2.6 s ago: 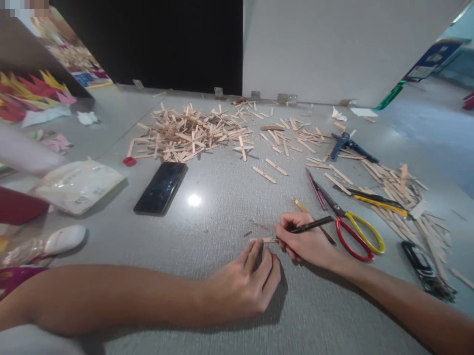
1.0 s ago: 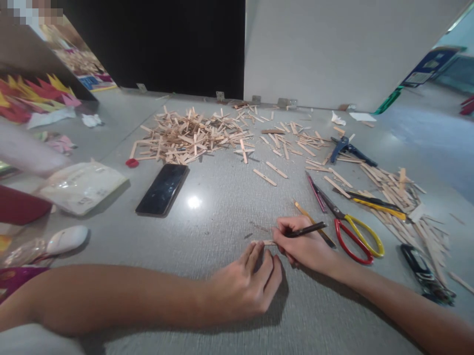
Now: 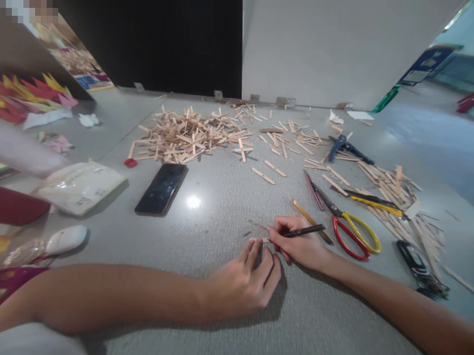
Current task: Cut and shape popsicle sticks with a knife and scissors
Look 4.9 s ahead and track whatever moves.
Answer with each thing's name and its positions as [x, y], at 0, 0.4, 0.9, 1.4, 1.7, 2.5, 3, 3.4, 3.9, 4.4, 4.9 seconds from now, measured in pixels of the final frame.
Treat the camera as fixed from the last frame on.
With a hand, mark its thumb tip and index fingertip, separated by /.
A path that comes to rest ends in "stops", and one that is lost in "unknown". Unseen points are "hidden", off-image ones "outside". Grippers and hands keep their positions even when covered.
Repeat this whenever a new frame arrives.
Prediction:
wooden popsicle stick: [266, 241] [266, 240] [265, 240] [269, 240] [270, 243] [273, 243] [271, 248] [272, 242] [264, 231] stops
black pen: [301, 232] [298, 232] [298, 233] [309, 219] [315, 221] [293, 217] [250, 183] stops
yellow mechanical pencil: [311, 221] [311, 221] [311, 221] [311, 221] [311, 221] [311, 221] [311, 221] [311, 221] [297, 218] [298, 221] [304, 230]
maroon craft knife: [315, 191] [315, 191] [315, 191] [315, 191] [315, 191] [315, 191] [311, 182] [298, 206] [290, 208] [305, 208] [305, 208]
left hand: [268, 270]/[276, 257] [268, 271]/[276, 256] [268, 270]/[276, 256] [270, 273]/[275, 257] [270, 274]/[275, 257] [270, 270]/[273, 254] [270, 271]/[276, 254] [271, 269]/[274, 250] [268, 265]/[267, 241] stops
right hand: [257, 229]/[279, 245] [256, 229]/[280, 246] [258, 230]/[282, 246] [282, 205]/[282, 223] [287, 203]/[283, 220] [294, 204]/[282, 190] [316, 192]/[313, 193] [313, 196]/[306, 201] [306, 215]/[290, 212] [289, 202]/[285, 209] [275, 220]/[269, 234]

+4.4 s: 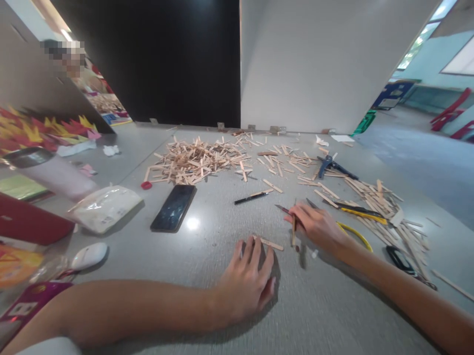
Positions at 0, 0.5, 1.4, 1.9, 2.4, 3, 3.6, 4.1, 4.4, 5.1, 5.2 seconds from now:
yellow mechanical pencil: [294, 228] [298, 233] [297, 233] [297, 238] [298, 238] [298, 239] [298, 246] [300, 242] [300, 227] [295, 214] [295, 215]
left hand: [273, 277]/[271, 250] [272, 276]/[269, 252] [269, 274]/[272, 252] [274, 279]/[273, 250] [274, 281]/[277, 250] [275, 281]/[276, 250] [277, 286]/[282, 260] [275, 286]/[272, 261] [273, 289]/[271, 263] [274, 290]/[275, 259] [274, 290]/[276, 258]
right hand: [287, 215]/[284, 222] [275, 230]/[272, 245] [276, 231]/[271, 244] [272, 237]/[270, 249] [272, 237]/[269, 250] [271, 236]/[268, 251] [271, 240]/[274, 257] [271, 238]/[274, 257] [273, 224]/[276, 236] [292, 205]/[287, 225] [290, 205]/[284, 223]

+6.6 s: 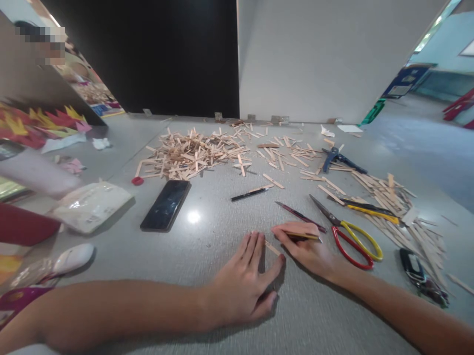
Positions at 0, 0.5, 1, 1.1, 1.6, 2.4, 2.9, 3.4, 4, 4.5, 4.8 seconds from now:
wooden popsicle stick: [272, 248] [274, 248] [275, 248] [275, 248] [276, 250] [276, 251] [277, 253] [278, 253] [278, 254] [278, 258] [277, 258]
yellow mechanical pencil: [300, 236] [303, 241] [303, 245] [303, 245] [305, 255] [309, 258] [310, 255] [310, 255] [307, 258] [311, 264] [312, 271]
left hand: [275, 295]/[281, 255] [275, 297]/[284, 256] [276, 297]/[283, 256] [275, 298]/[283, 257] [274, 301]/[281, 261] [275, 298]/[264, 253] [274, 296]/[263, 253] [278, 312]/[262, 260] [278, 311]/[266, 261] [276, 305]/[267, 256] [278, 308]/[268, 252]
right hand: [273, 230]/[273, 243] [274, 227]/[289, 252] [273, 231]/[287, 253] [273, 231]/[288, 254] [274, 241]/[285, 260] [277, 242]/[288, 263] [278, 239]/[294, 262] [280, 238]/[288, 262] [278, 239]/[287, 261] [280, 246]/[286, 266] [281, 251]/[286, 269]

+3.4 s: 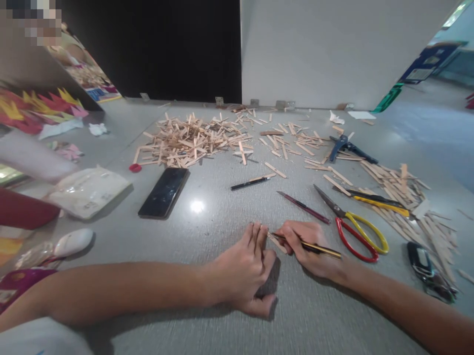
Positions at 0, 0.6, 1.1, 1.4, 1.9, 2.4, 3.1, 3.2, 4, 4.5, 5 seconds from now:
wooden popsicle stick: [277, 243] [277, 244] [277, 247] [276, 247] [277, 249] [273, 241] [274, 244] [273, 242] [270, 228] [274, 233] [272, 234]
yellow mechanical pencil: [311, 247] [308, 250] [311, 256] [313, 262] [316, 265] [317, 267] [320, 255] [329, 259] [273, 191] stops
maroon craft knife: [304, 207] [304, 207] [304, 207] [304, 207] [304, 207] [304, 207] [304, 207] [304, 207] [318, 188] [286, 238] [287, 240]
left hand: [275, 299]/[261, 249] [275, 298]/[265, 250] [274, 292]/[266, 245] [276, 295]/[267, 241] [273, 294]/[267, 243] [261, 237]/[269, 225] [269, 236]/[256, 256] [267, 234]/[256, 254] [267, 230]/[258, 243] [263, 231]/[255, 249] [263, 234]/[255, 252]
right hand: [280, 228]/[288, 252] [278, 229]/[286, 251] [279, 236]/[285, 256] [281, 241]/[285, 259] [282, 246]/[289, 264] [289, 257]/[277, 254] [298, 260]/[280, 258] [307, 254]/[285, 257] [324, 205]/[310, 198] [320, 246]/[289, 235] [318, 247]/[291, 238]

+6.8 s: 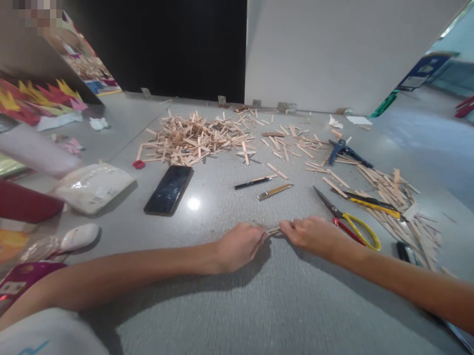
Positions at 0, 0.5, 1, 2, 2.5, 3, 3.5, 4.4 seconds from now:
wooden popsicle stick: [273, 231] [271, 231] [273, 230] [273, 218] [273, 218] [271, 217] [268, 212] [272, 211]
maroon craft knife: [283, 231] [281, 232] [281, 238] [275, 236] [276, 234] [276, 229] [286, 219] hidden
left hand: [265, 236]/[260, 251] [261, 237]/[260, 247] [257, 238]/[260, 246] [253, 235]/[258, 244] [257, 235]/[259, 243] [261, 231]/[259, 243] [260, 220]/[263, 226] [255, 229]/[257, 241]
right hand: [294, 230]/[290, 237] [291, 230]/[287, 235] [293, 234]/[285, 236] [271, 238]/[277, 256] [269, 233]/[279, 249] [264, 232]/[276, 247] [286, 224]/[290, 235] unknown

